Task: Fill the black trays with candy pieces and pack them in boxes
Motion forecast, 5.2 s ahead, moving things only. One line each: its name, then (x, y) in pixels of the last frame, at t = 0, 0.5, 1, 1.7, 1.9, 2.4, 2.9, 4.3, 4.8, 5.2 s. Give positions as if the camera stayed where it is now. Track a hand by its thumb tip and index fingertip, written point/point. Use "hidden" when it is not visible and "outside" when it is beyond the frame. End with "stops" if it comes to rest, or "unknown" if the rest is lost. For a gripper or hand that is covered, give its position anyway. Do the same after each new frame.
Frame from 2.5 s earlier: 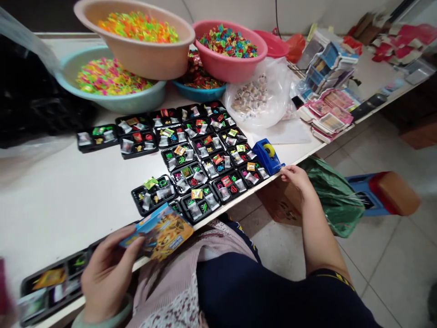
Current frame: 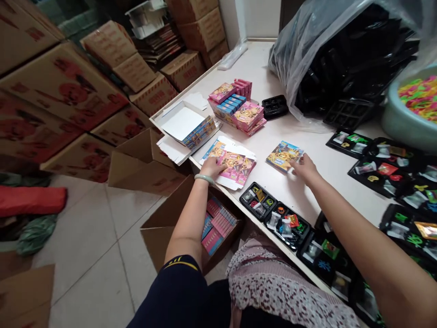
blue printed candy box: (215, 150) (215, 150) (213, 156) (221, 146) (272, 175) (353, 215) (359, 295) outside outside outside
left hand: (228, 167)/(221, 163) (216, 153)/(210, 147) (232, 162)/(232, 155) (215, 145)/(213, 141) (258, 171)/(262, 165) (316, 206)/(323, 195) (338, 277)/(345, 248) (358, 283)/(361, 268) (392, 263)/(391, 242) (401, 265)/(408, 249)
right hand: (287, 162)/(293, 155) (284, 181)/(283, 175) (248, 182)/(245, 177) (265, 175)/(259, 172) (279, 173)/(281, 162) (369, 230)/(370, 210) (368, 303)/(387, 275) outside unknown

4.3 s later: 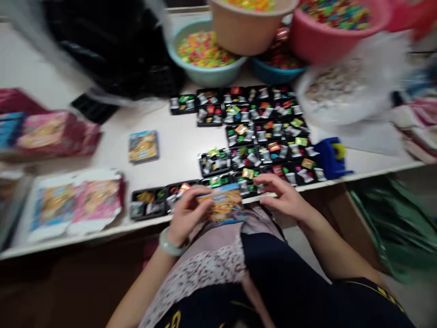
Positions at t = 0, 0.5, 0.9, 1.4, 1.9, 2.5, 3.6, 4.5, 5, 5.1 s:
blue printed candy box: (224, 205) (225, 179) (224, 176) (243, 169) (228, 167) (171, 159) (181, 160) (171, 159) stops
black tray filled with candy: (214, 161) (214, 161) (214, 161) (214, 161) (214, 163) (214, 165) (214, 167) (210, 164) (199, 158) (196, 160)
left hand: (212, 201)/(209, 191) (216, 174)/(209, 163) (216, 172)/(210, 162) (232, 176)/(232, 170) (217, 172)/(224, 161) (148, 171)/(156, 166) (167, 163)/(165, 150) (182, 169)/(186, 163) (173, 160)/(173, 163) (173, 161)/(171, 164)
right hand: (266, 192)/(261, 182) (347, 166)/(346, 166) (346, 169)/(344, 174) (294, 180)/(291, 177) (225, 165)/(226, 150) (218, 164)/(210, 161) (220, 175)/(209, 169) (216, 175)/(205, 168) (206, 171)/(194, 164) (203, 171)/(191, 164)

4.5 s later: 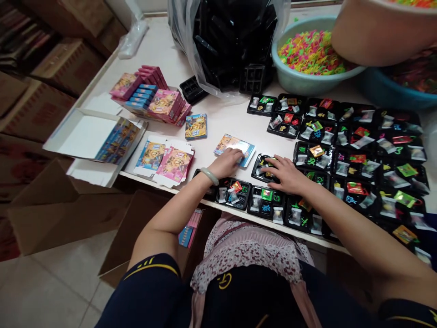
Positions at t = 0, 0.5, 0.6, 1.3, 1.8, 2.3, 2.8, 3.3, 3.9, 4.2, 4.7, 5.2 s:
blue printed candy box: (235, 149) (235, 148) (237, 150) (238, 150) (238, 150) (237, 150) (242, 151) (256, 159) (274, 226) (273, 233) (275, 235) (273, 238)
black tray filled with candy: (268, 169) (262, 161) (260, 161) (260, 161) (258, 160) (257, 159) (262, 163) (264, 159) hidden hidden hidden hidden
left hand: (242, 163)/(246, 159) (240, 153)/(238, 156) (241, 155)/(237, 156) (250, 156)/(246, 157) (250, 157)/(245, 158) (251, 158)/(246, 159) (255, 161)/(255, 161) (260, 158)/(254, 159) (259, 226)/(259, 209) (262, 225)/(264, 222) (272, 228)/(271, 225) (268, 234)/(270, 227)
right hand: (270, 183)/(262, 171) (265, 177)/(256, 164) (263, 175)/(254, 163) (255, 174)/(250, 160) (257, 167)/(250, 162) (256, 167)/(250, 161) (261, 171)/(255, 168) (271, 166)/(271, 156) (291, 228)/(290, 212) (295, 231)/(288, 228) (293, 233)/(293, 230) (295, 244)/(290, 238)

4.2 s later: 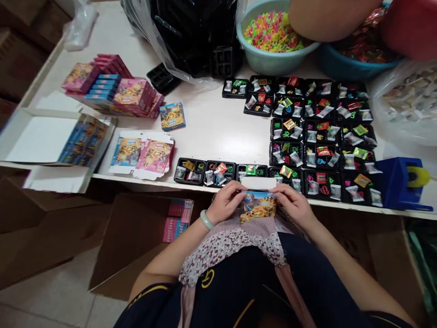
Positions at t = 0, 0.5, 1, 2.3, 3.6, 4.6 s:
blue printed candy box: (258, 201) (259, 201) (259, 204) (288, 162) (161, 118) (164, 114)
blue printed candy box: (128, 151) (128, 151) (128, 151) (128, 151) (128, 151) (118, 162)
left hand: (246, 193)/(247, 192) (254, 192)/(253, 190) (251, 199)/(253, 194) (272, 160)/(273, 154) (180, 118)/(179, 112) (110, 159)/(104, 161)
right hand: (275, 194)/(269, 193) (272, 194)/(273, 192) (276, 202)/(271, 198) (371, 190)/(364, 189) (236, 168)/(235, 165) (243, 184)/(241, 180)

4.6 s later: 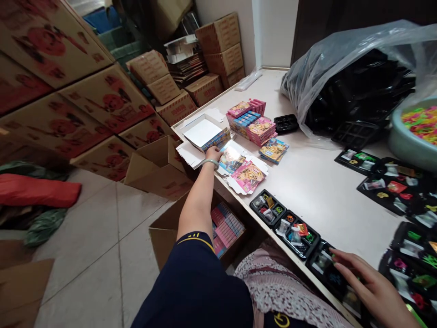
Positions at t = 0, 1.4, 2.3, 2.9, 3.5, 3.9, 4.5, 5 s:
blue printed candy box: (230, 159) (395, 229) (399, 253) (384, 314) outside (426, 308) outside outside
left hand: (225, 153)/(221, 152) (364, 232)/(380, 214) (371, 239)/(371, 228) (362, 276)/(364, 277) (370, 311)/(378, 312) (368, 258)/(365, 245) (405, 262)/(409, 246) outside
right hand: (337, 265)/(329, 254) (379, 230)/(364, 224) (396, 265)/(387, 246) outside/(412, 315) outside outside unknown

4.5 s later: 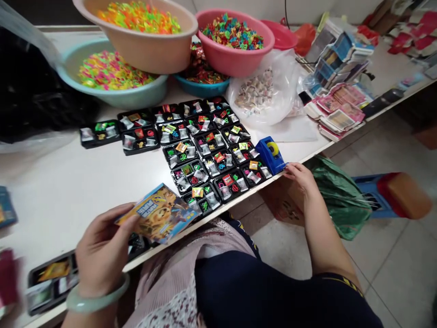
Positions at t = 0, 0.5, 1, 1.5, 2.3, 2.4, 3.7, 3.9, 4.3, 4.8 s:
blue printed candy box: (160, 214) (176, 203) (162, 199) (81, 206) (74, 203) (74, 204) (52, 222) (56, 224) (61, 222) (71, 217)
black tray filled with candy: (105, 267) (105, 267) (105, 267) (105, 267) (101, 257) (100, 250) (73, 219) (81, 215) (89, 212) (97, 209)
left hand: (142, 216)/(130, 207) (162, 212)/(156, 206) (149, 215)/(159, 200) (43, 217)/(57, 205) (78, 216)/(89, 200) (76, 217)/(88, 201) (59, 226)/(57, 231) (72, 225)/(70, 228) (83, 218)/(82, 222) (92, 213)/(92, 217)
right hand: (286, 164)/(285, 167) (244, 190)/(242, 188) (163, 203)/(163, 181) (121, 203)/(99, 200) (129, 226)/(123, 231) (127, 220)/(122, 224) (116, 221)/(95, 217) (119, 218)/(99, 214) (118, 217)/(104, 213) (120, 217)/(108, 209)

